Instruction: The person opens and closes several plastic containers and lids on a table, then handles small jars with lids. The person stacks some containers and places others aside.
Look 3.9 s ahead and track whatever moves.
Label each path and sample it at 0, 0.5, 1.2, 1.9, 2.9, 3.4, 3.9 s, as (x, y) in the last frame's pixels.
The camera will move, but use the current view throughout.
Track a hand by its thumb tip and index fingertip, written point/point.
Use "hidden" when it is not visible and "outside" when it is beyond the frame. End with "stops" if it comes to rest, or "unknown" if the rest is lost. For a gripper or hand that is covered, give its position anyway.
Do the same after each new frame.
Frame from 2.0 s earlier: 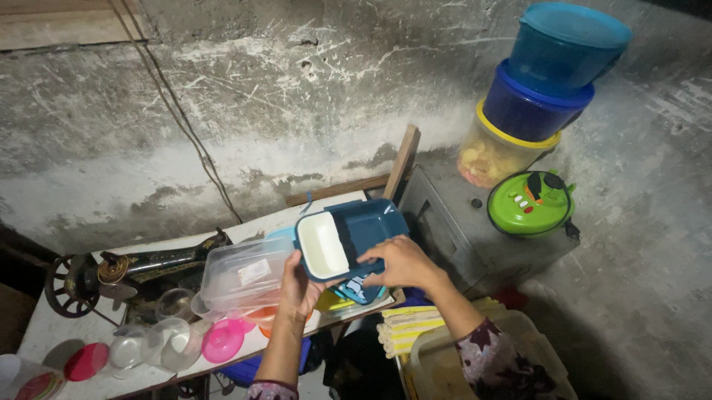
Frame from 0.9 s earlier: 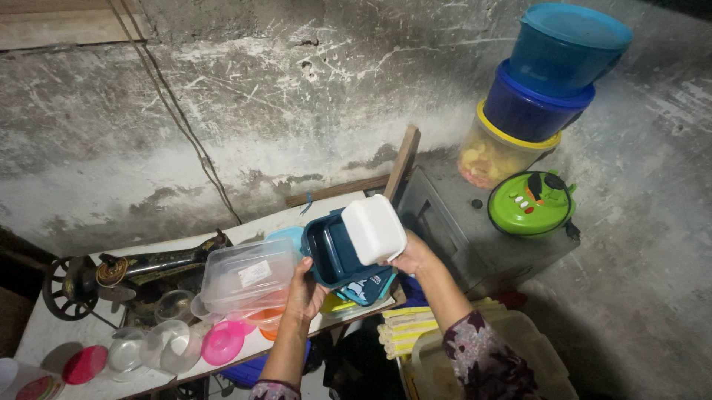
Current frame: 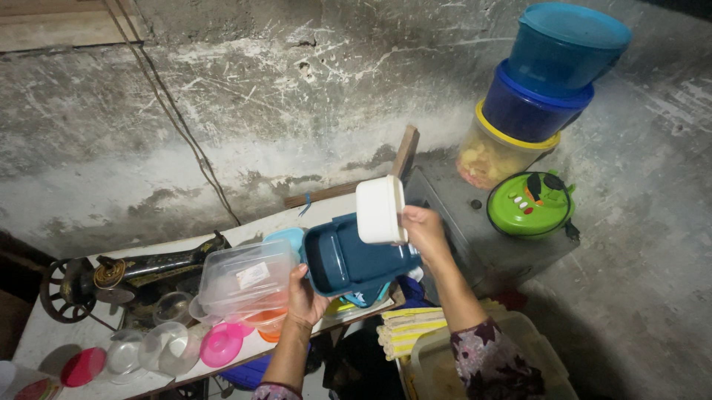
dark blue lunch box base: (356, 257) (366, 264) (325, 229) (308, 213) (311, 217) (350, 229) (368, 197)
small white rectangular insert tray: (380, 210) (382, 207) (386, 213) (373, 246) (348, 270) stops
left hand: (304, 265)/(330, 252) (308, 263)/(340, 254) (290, 252)/(306, 237) (268, 250)/(292, 227) (271, 252)/(294, 229) (288, 242)/(317, 232) (304, 236)/(306, 224)
right hand: (398, 216)/(388, 213) (400, 208)/(399, 202) (404, 212)/(404, 209) (388, 242)/(389, 240) (352, 266)/(363, 249) (401, 209)/(388, 210) (412, 213)/(405, 206)

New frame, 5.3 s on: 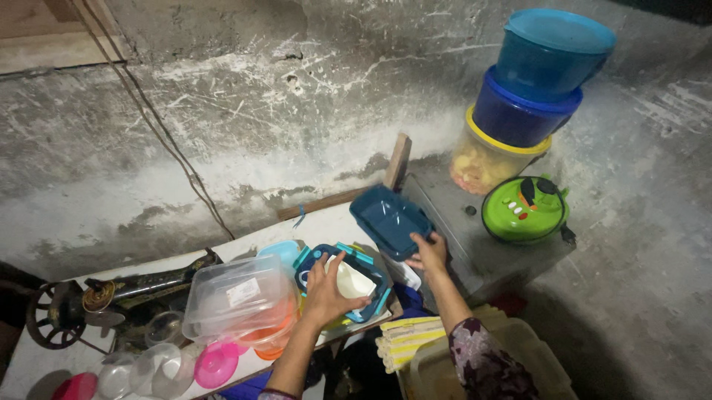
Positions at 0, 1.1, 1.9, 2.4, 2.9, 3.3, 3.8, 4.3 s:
dark blue lunch box base: (392, 222) (372, 230) (361, 229) (361, 230) (313, 228) stops
left hand: (368, 304)/(341, 251) (359, 302)/(335, 252) (357, 302)/(330, 254) (357, 297)/(327, 253) (339, 283)/(311, 254) (305, 294)/(291, 274) (223, 324)/(212, 302) (112, 367)/(99, 349)
right hand: (412, 235)/(429, 232) (394, 239)/(407, 241) (381, 240)/(383, 238) (389, 237)/(389, 242) (416, 237)/(416, 232) (402, 235)/(402, 228) (319, 239)/(314, 234) (186, 280)/(181, 276)

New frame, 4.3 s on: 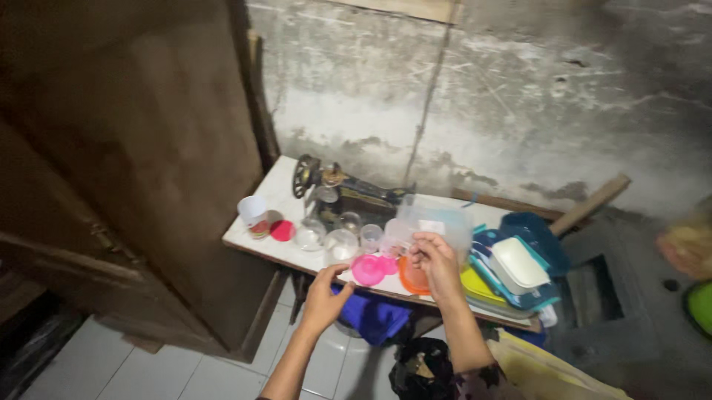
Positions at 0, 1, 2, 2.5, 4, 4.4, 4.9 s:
white watermelon-print cup: (256, 217) (242, 244) (219, 248) (217, 244) (258, 239) (270, 244) (276, 243)
red round lid: (283, 230) (283, 230) (243, 254) (236, 229) (253, 201) (237, 182) (251, 185)
left hand: (351, 284)/(345, 266) (257, 266)/(226, 253) (247, 262)/(220, 244) (243, 260)/(218, 243) (286, 235)/(263, 204) (276, 227)/(272, 213) (285, 229)/(283, 215)
right hand: (422, 243)/(417, 238) (307, 250)/(308, 248) (267, 281)/(271, 256) (261, 249)/(265, 245) (277, 214)/(268, 207) (278, 214)/(265, 208) (279, 221)/(272, 213)

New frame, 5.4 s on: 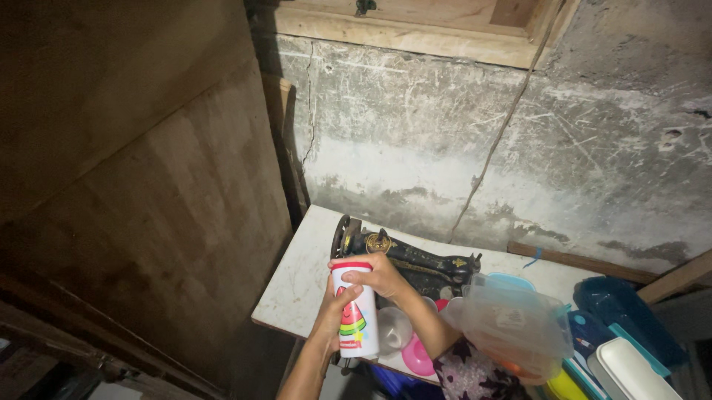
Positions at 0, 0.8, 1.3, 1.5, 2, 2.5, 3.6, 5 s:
white watermelon-print cup: (356, 312) (353, 308) (354, 307) (354, 305) (357, 300) (360, 303) (353, 304) (348, 293)
left hand: (359, 288)/(349, 266) (367, 287)/(349, 268) (369, 288)/(347, 271) (369, 288)/(340, 264) (369, 293)/(350, 259) (366, 291)/(354, 265) (372, 299)/(349, 271) (337, 269)/(330, 253)
right hand: (347, 277)/(336, 264) (342, 280)/(334, 262) (343, 277)/(336, 262) (345, 275)/(339, 260) (344, 272)/(342, 255) (343, 266)/(342, 258) (341, 277)/(333, 260) (363, 263)/(350, 260)

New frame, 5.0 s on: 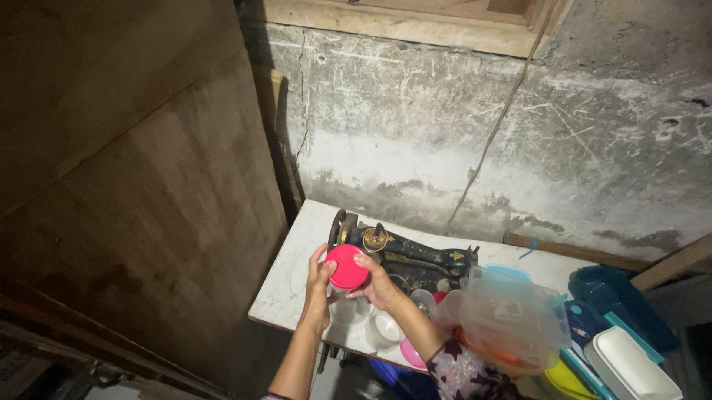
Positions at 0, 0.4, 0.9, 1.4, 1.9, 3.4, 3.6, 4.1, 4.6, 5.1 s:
white watermelon-print cup: (344, 288) (337, 287) (289, 304) (279, 304) stops
red round lid: (346, 267) (339, 265) (291, 288) (278, 289) stops
small clear plastic bowl: (352, 309) (352, 309) (352, 309) (352, 309) (352, 309) (359, 287) (362, 287) (362, 283) (371, 274) (380, 269)
clear round plastic lid: hidden hidden hidden hidden (341, 332) (337, 326) (335, 330) (336, 327) (341, 305) (341, 306)
left hand: (332, 264)/(325, 248) (355, 291)/(334, 259) (310, 302)/(286, 290) (297, 305)/(270, 294) (323, 324)/(315, 334) (355, 344)/(344, 318) (346, 363)/(343, 327) (334, 348)/(337, 329) (327, 308)/(330, 302) (326, 309)/(330, 303)
right hand: (359, 257)/(346, 254) (358, 252)/(344, 253) (376, 267)/(365, 269) (378, 277)/(370, 275) (381, 275)/(374, 273) (382, 278)/(380, 274) (383, 278)/(382, 274) (383, 277)/(382, 274) (393, 271)/(392, 266) (403, 265)/(402, 261)

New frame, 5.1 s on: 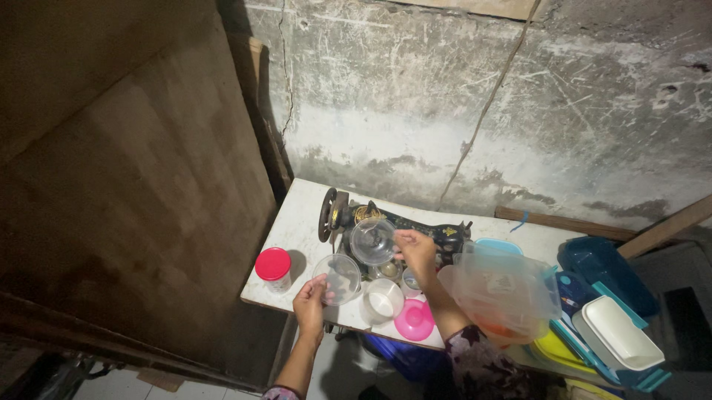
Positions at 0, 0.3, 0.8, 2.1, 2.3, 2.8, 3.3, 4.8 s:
white watermelon-print cup: (276, 280) (276, 280) (276, 280) (276, 280) (276, 280) (273, 277) (260, 284) (268, 285)
red round lid: (273, 263) (273, 263) (273, 263) (273, 263) (273, 263) (273, 262) (257, 269) (262, 271)
small clear plastic bowl: (374, 241) (357, 256) (336, 271) (324, 278) (328, 274) (321, 267) (314, 263) (302, 255)
clear round plastic lid: (336, 279) (338, 280) (334, 280) (323, 284) (327, 279) (320, 271) (314, 267) (301, 258)
left hand: (321, 283)/(325, 276) (322, 285)/(320, 271) (313, 283)/(321, 271) (305, 293)/(312, 284) (302, 284)/(308, 292) (293, 279)/(251, 266) (280, 281)/(246, 278) (367, 299)/(349, 299)
right hand: (397, 237)/(396, 233) (380, 253)/(376, 247) (359, 259)/(357, 257) (334, 271)/(334, 264) (337, 266)/(334, 262) (331, 263)/(333, 259) (321, 262)/(326, 263) (386, 266)/(385, 261)

